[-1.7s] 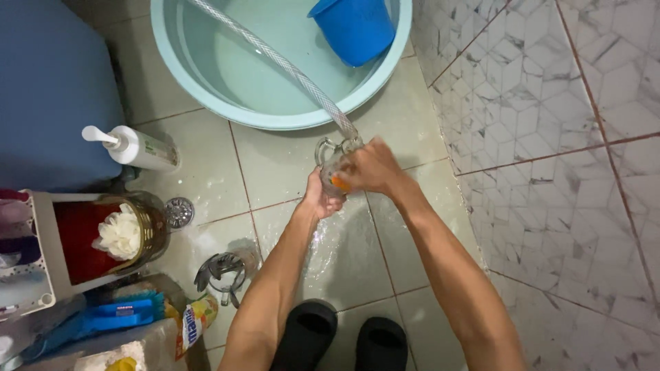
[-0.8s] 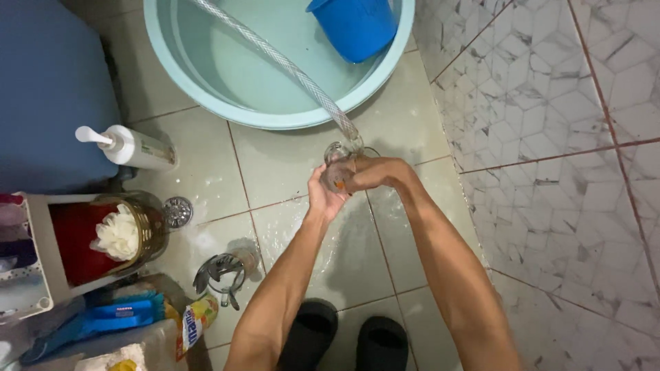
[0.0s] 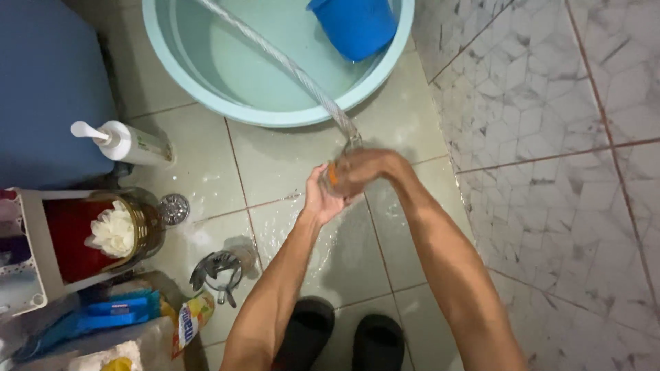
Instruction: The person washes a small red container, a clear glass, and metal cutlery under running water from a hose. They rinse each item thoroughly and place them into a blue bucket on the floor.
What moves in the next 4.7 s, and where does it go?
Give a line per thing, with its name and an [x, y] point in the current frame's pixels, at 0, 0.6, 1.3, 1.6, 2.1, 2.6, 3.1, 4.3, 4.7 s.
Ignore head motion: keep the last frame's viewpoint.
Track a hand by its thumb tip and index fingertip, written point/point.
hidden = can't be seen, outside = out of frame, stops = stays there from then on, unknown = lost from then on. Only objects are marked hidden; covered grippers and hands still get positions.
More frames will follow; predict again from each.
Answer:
clear glass mug with orange print: [339, 175] [344, 173] [346, 177] [348, 177] [348, 178] [347, 183] [348, 172] [359, 185] [359, 177]
left hand: [327, 158]/[348, 164] [328, 153]/[347, 163] [327, 161]/[343, 171] [326, 161]/[334, 174] [331, 163]/[353, 183] [333, 161]/[349, 181] [328, 161]/[338, 174] [379, 151]/[364, 163] [375, 143]/[356, 151]
right hand: [337, 188]/[342, 184] [333, 191]/[336, 182] [336, 189]/[345, 192] [329, 188]/[334, 192] [335, 173]/[347, 181] [328, 165]/[332, 176] [367, 148]/[378, 138] [337, 183]/[356, 157] [343, 199]/[360, 160]

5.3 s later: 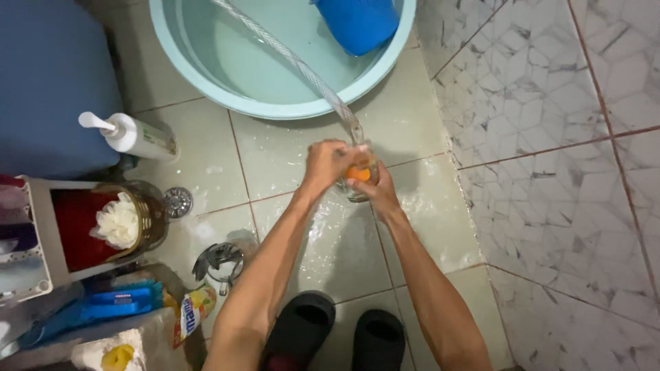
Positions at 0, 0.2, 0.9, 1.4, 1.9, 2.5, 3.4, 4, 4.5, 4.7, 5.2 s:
clear glass mug with orange print: [359, 176] [364, 158] [348, 159] [346, 160] [347, 178] [344, 163] [494, 278] outside outside outside outside
left hand: [359, 156]/[349, 162] [374, 169]/[368, 169] [324, 141]/[321, 131] [323, 145]/[319, 139] [317, 149]/[315, 144] [323, 156]/[318, 150] [465, 243]/[467, 244] outside outside outside outside
right hand: [343, 183]/[358, 166] [328, 180]/[352, 149] [328, 179]/[362, 155] [351, 140]/[354, 144] [328, 188]/[356, 168] [330, 186]/[359, 150] [508, 252]/[492, 262] outside outside outside outside

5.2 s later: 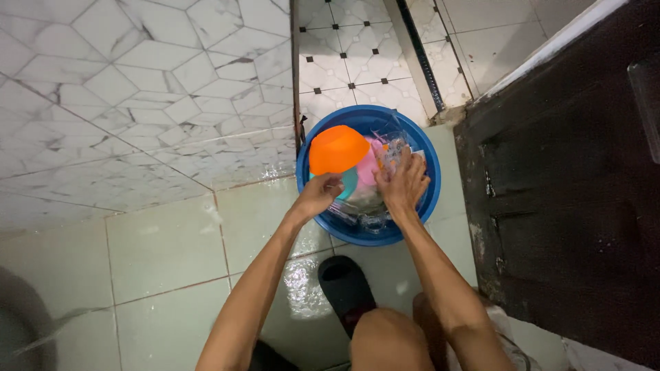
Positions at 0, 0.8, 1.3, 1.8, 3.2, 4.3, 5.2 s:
clear glass mug with orange print: outside outside outside outside [119, 250] [115, 232] [115, 232]
bunch of metal spoons: hidden hidden hidden hidden hidden [42, 308] [64, 330]
left hand: [343, 187]/[342, 176] [236, 202]/[238, 192] [135, 278]/[141, 270] outside [124, 300]/[96, 289] [37, 315]/[35, 313] [45, 344]/[54, 341]
right hand: [376, 174]/[406, 150] [274, 191]/[274, 187] [127, 255]/[125, 248] [53, 331]/[53, 339] [120, 274]/[109, 233] [52, 304]/[19, 289] [43, 321]/[49, 322]

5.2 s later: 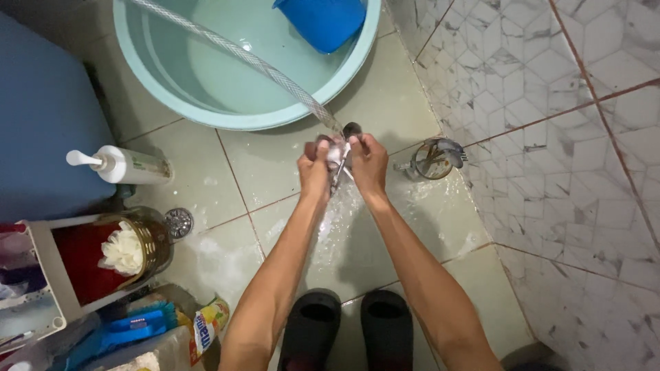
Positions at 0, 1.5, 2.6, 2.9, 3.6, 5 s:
bunch of metal spoons: [341, 157] [327, 170] [350, 164] [358, 159] [385, 183] [348, 169]
left hand: [326, 143]/[327, 146] [316, 159]/[316, 162] [346, 150]/[344, 147] [331, 140]/[336, 143] [350, 127]/[356, 151] [338, 134]/[342, 147]
right hand: [352, 140]/[350, 144] [333, 137]/[326, 156] [348, 146]/[354, 144] [352, 140]/[355, 142] [382, 172]/[383, 173] [341, 156]/[348, 169]

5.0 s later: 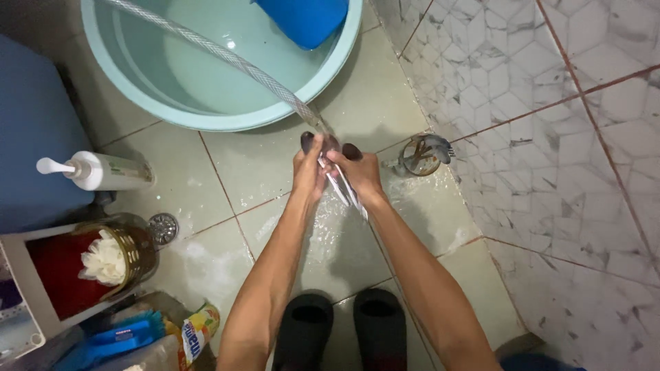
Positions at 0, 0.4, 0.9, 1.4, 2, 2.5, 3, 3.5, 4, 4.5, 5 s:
bunch of metal spoons: [334, 168] [338, 167] [334, 143] [331, 128] [317, 161] [313, 167] [312, 167] [320, 154] [330, 146] [307, 189] [334, 162]
left hand: [323, 133]/[328, 147] [335, 135]/[330, 149] [326, 110]/[326, 112] [337, 113]/[341, 122] [299, 141]/[306, 136] [296, 155]/[304, 151] [286, 157]/[294, 150] [297, 159]/[304, 155] [311, 157]/[311, 165] [315, 178]/[307, 194] [336, 124]/[346, 137]
right hand: [327, 155]/[335, 168] [333, 152]/[337, 169] [339, 147]/[334, 157] [331, 154]/[325, 170] [324, 148]/[323, 151] [322, 140]/[316, 144] [324, 140]/[316, 146] [353, 121]/[348, 118] [379, 113]/[372, 109] [328, 130]/[315, 154] [327, 151]/[326, 157]

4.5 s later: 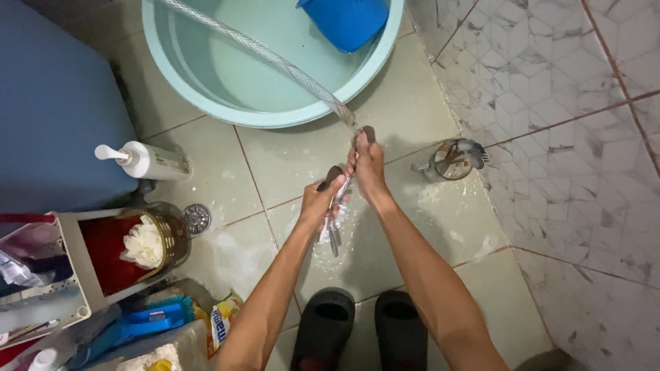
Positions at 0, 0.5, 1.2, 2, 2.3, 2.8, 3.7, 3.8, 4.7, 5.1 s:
bunch of metal spoons: [341, 185] [370, 160] [532, 283] outside outside outside hidden hidden hidden hidden
bunch of metal cutlery: hidden hidden hidden hidden hidden hidden [465, 145] [456, 138] [366, 176] [363, 167]
left hand: [348, 176]/[339, 192] [373, 124]/[381, 137] [499, 261]/[493, 259] outside outside/[549, 358] [483, 232]/[477, 230] [454, 140]/[461, 133] [443, 131]/[444, 124] [359, 142]/[357, 145] [349, 149]/[350, 152]
right hand: [363, 130]/[349, 153] [361, 150]/[359, 156] [529, 296]/[535, 285] outside outside [506, 264]/[510, 256] [482, 142]/[477, 138] [475, 127]/[472, 123] [372, 144]/[370, 141] [362, 141]/[360, 144]

